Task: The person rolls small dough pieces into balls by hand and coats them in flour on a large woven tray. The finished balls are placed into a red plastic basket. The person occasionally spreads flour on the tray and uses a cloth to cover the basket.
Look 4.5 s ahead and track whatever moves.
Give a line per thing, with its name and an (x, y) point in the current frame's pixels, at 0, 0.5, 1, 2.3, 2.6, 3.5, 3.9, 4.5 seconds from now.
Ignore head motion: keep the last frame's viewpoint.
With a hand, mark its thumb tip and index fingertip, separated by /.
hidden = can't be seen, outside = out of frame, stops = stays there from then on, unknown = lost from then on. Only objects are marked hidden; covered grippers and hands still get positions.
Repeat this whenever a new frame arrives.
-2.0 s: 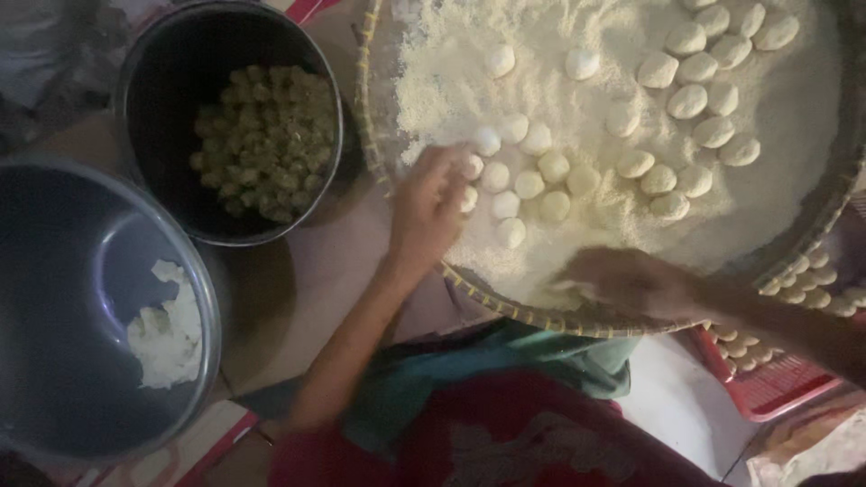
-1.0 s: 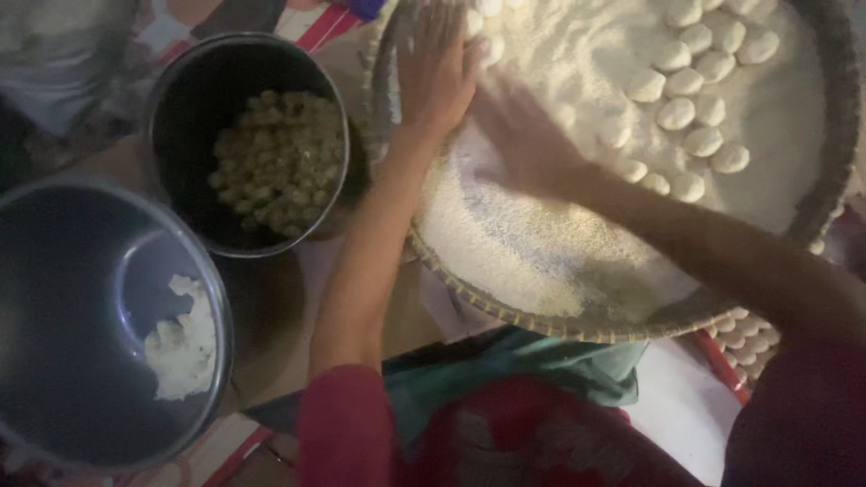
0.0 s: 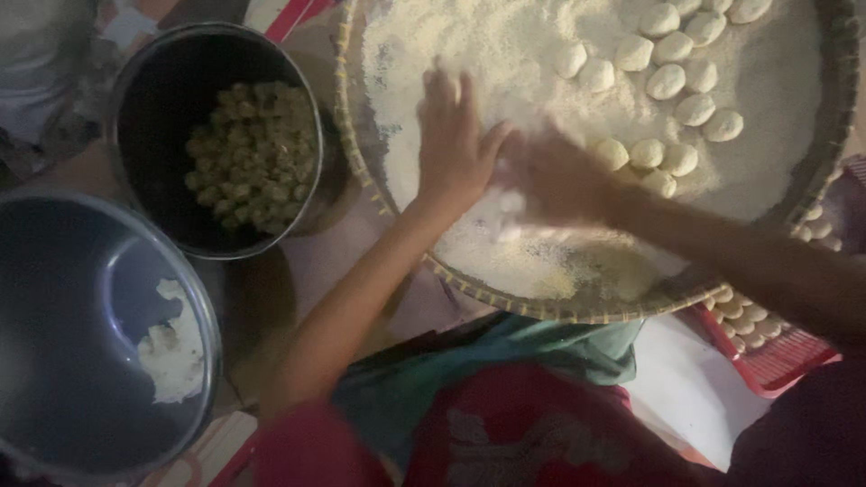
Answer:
bunch of small white dough balls: (506, 183) (541, 175) (458, 144) (539, 110) (502, 110) outside (438, 12) (465, 91)
left hand: (508, 115)/(463, 57) (554, 205)/(540, 124) (447, 94)/(408, 49) (490, 89)/(480, 53) (453, 101)/(425, 67) outside (497, 86)/(480, 68) (469, 81)/(431, 18)
right hand: (504, 217)/(488, 174) (566, 224)/(548, 159) (437, 157)/(435, 106) (512, 56)/outside (449, 220)/(434, 158) outside (454, 9)/outside unknown

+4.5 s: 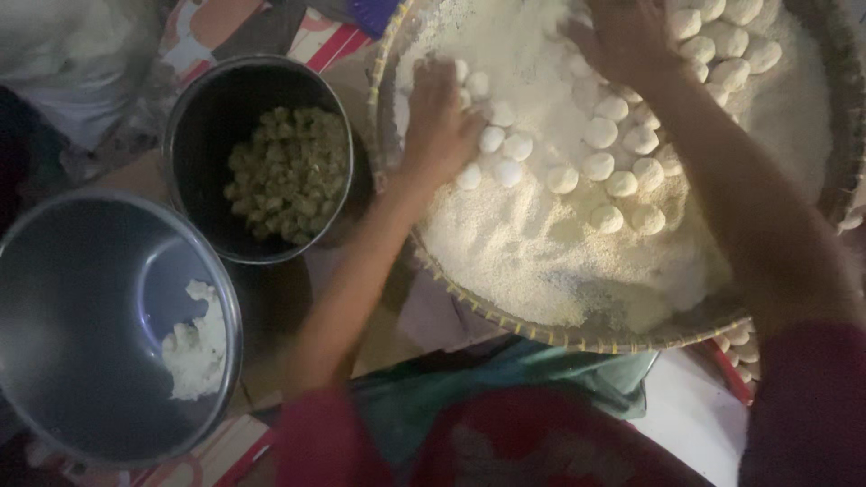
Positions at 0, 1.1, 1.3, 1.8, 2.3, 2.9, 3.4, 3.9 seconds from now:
bunch of small white dough balls: (487, 124) (460, 138) (463, 172) (471, 144) (465, 120) (473, 146) (504, 142) (487, 101)
left hand: (491, 115)/(459, 58) (442, 143)/(435, 103) (446, 142)/(439, 105) (442, 141)/(443, 111) (443, 142)/(439, 111) (459, 155)/(440, 113) (543, 81)/(492, 15) (500, 130)/(465, 77)

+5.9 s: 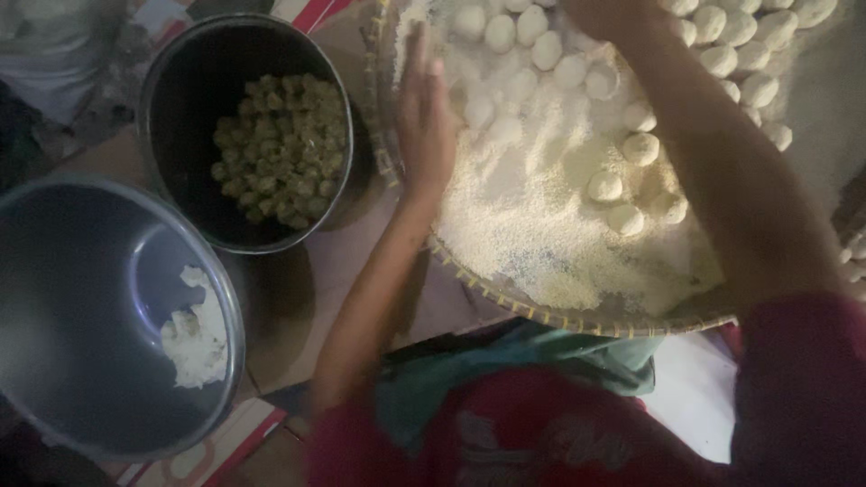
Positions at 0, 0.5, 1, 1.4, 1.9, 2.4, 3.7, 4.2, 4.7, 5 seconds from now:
bunch of small white dough balls: (517, 61) (510, 111) (504, 112) (505, 137) (516, 151) (563, 151) (529, 226) (570, 174) (580, 214) (563, 231)
left hand: (441, 68)/(428, 27) (476, 80)/(452, 38) (459, 75)/(440, 25) (482, 90)/(467, 49) (492, 90)/(454, 37) (578, 208)/(558, 139) (494, 186)/(491, 145) (540, 209)/(500, 156) (561, 206)/(539, 158) (505, 111)/(518, 76)

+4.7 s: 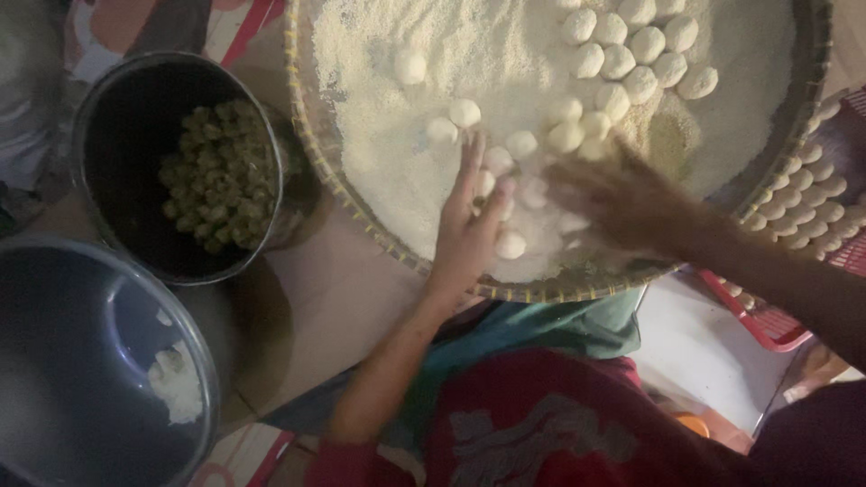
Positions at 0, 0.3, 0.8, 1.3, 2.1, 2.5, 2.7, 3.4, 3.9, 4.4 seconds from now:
bunch of small white dough balls: (514, 183) (498, 203) (498, 203) (506, 201) hidden hidden hidden hidden hidden hidden
flour-coated dough ball: hidden (431, 72) (399, 100) (490, 124) hidden hidden hidden hidden (857, 153) hidden
left hand: (501, 179)/(476, 135) (439, 96)/(443, 59) (420, 116)/(397, 73) (475, 127)/(474, 96) (468, 103)/(513, 72) (513, 54)/(605, 27) (516, 64)/(590, 28) (479, 73)/(546, 41) (579, 215)/(595, 176) (564, 226)/(573, 195)
right hand: (569, 250)/(545, 199) (576, 135)/(588, 51) (550, 240)/(520, 199) (545, 155)/(532, 101) (542, 120)/(547, 75) (524, 133)/(518, 81) (531, 132)/(526, 76) (541, 147)/(558, 89) (851, 138)/(865, 129) (795, 134)/(813, 125)

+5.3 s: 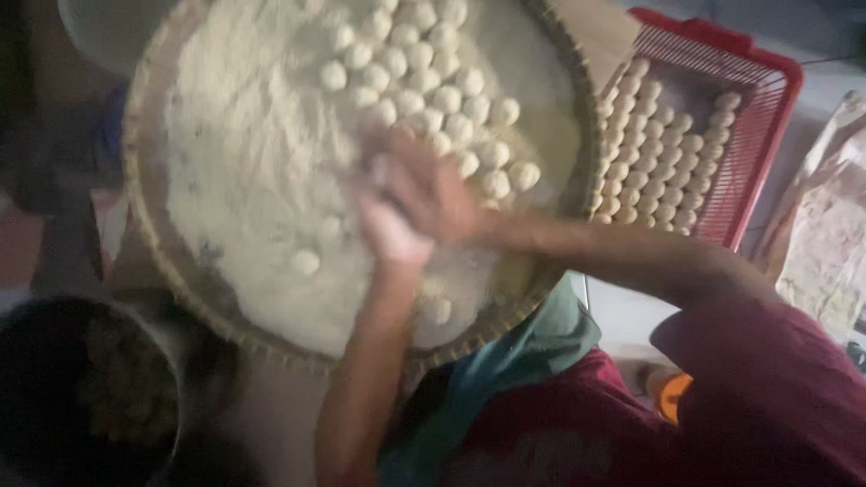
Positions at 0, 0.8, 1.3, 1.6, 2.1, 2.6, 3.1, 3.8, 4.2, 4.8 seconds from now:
left hand: (344, 172)/(376, 129) (329, 156)/(367, 116) (347, 156)/(362, 119) (336, 158)/(375, 116) (322, 163)/(350, 107) (415, 202)/(415, 161) (403, 213)/(410, 176) (326, 182)/(345, 131) (300, 179)/(336, 121) (322, 172)/(369, 135)
right hand: (380, 166)/(359, 126) (384, 131)/(372, 100) (369, 148)/(355, 106) (364, 163)/(346, 118) (406, 228)/(379, 189) (697, 65)/(696, 70) (663, 58)/(668, 51) (352, 169)/(325, 141) (332, 213)/(299, 178) (346, 180)/(333, 129)

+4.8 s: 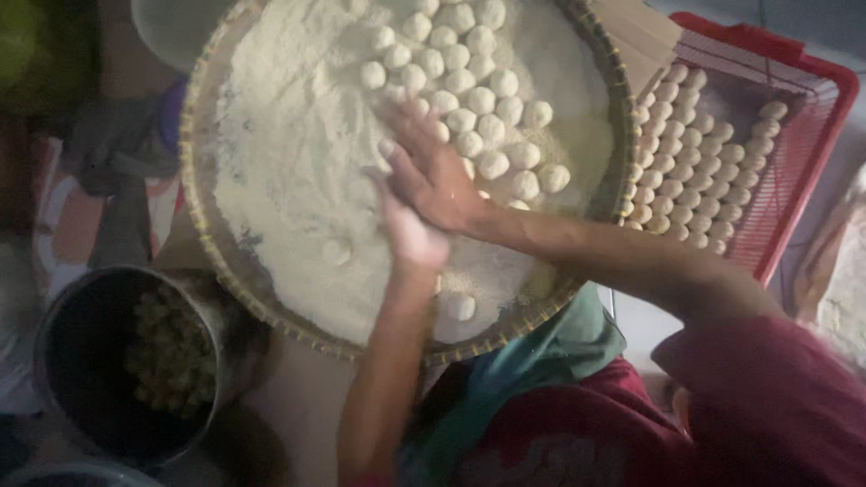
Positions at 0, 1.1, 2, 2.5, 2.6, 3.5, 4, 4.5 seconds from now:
flour-coated dough ball: hidden hidden (458, 173) (440, 182) (436, 186) hidden hidden hidden
left hand: (358, 169)/(403, 135) (364, 164)/(404, 118) (454, 202)/(472, 165) (446, 224)/(465, 168) (448, 231)/(465, 182) (404, 183)/(417, 140) (386, 198)/(395, 139) (343, 157)/(392, 137)
right hand: (381, 176)/(372, 128) (387, 214)/(364, 175) (743, 121)/(740, 108) (754, 56)/(755, 46) (715, 73)/(716, 43) (432, 139)/(420, 112) (396, 184)/(380, 141) (393, 208)/(370, 174)

